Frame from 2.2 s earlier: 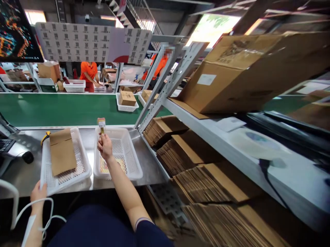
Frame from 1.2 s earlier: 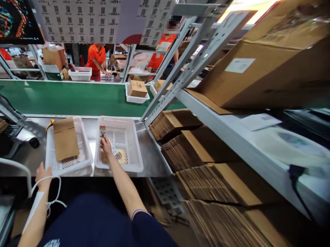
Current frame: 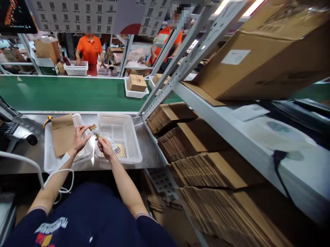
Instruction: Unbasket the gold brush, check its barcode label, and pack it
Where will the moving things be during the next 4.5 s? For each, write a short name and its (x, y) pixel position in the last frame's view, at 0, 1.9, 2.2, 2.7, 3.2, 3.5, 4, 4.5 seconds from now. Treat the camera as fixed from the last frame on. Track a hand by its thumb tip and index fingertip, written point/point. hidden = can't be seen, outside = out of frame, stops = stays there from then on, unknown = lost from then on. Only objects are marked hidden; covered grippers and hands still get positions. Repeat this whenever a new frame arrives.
gold brush with barcode label: (96, 134) (104, 141) (104, 141) (102, 139) (101, 143) (101, 145) (104, 147) (107, 146)
left hand: (90, 134)/(90, 127) (101, 138)/(104, 128) (103, 139)/(102, 127) (96, 129)/(96, 123) (99, 130)/(93, 136) (101, 132)/(94, 137) (102, 135)/(98, 139) (106, 135)/(102, 139)
right hand: (97, 138)/(96, 140) (104, 150)/(98, 148) (106, 151)/(99, 151) (104, 149)/(99, 150) (102, 149)/(99, 150) (102, 152)/(98, 152) (104, 155)/(101, 155) (108, 155)/(102, 154)

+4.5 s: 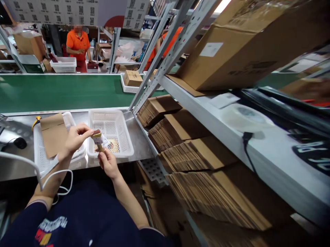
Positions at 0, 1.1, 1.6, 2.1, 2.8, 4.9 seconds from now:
gold brush with barcode label: (98, 143) (96, 142) (97, 146) (100, 151) (97, 156) hidden
left hand: (96, 131)/(92, 136) (95, 127)/(89, 131) (91, 129)/(93, 137) (93, 141)/(95, 144) (91, 148)/(91, 149) (105, 161)/(109, 157)
right hand: (100, 151)/(95, 151) (100, 152)/(94, 152) (100, 155)/(96, 153) (107, 158)/(106, 151) (106, 162)/(104, 155) (93, 172)/(92, 168)

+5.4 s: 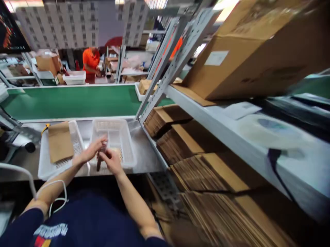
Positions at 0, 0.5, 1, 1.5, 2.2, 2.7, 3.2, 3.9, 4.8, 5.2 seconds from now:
gold brush with barcode label: (101, 154) (107, 140) (103, 142) (103, 145) (105, 144) (107, 145) (108, 147) (98, 146) (91, 146) (99, 141)
left hand: (103, 145)/(107, 141) (106, 154)/(105, 156) (98, 154)/(102, 159) (96, 156)/(96, 166) (102, 159)/(100, 161) (103, 162)/(100, 164) (104, 164)/(101, 167) (97, 163)/(93, 168) (92, 163)/(90, 165) (99, 158)/(96, 162)
right hand: (98, 155)/(98, 157) (111, 135)/(109, 136) (111, 144)/(104, 142) (95, 149)/(95, 149) (105, 148)/(103, 142) (104, 150)/(103, 145) (106, 153)/(104, 147) (95, 153)/(94, 146) (86, 156)/(87, 148) (94, 149)/(96, 142)

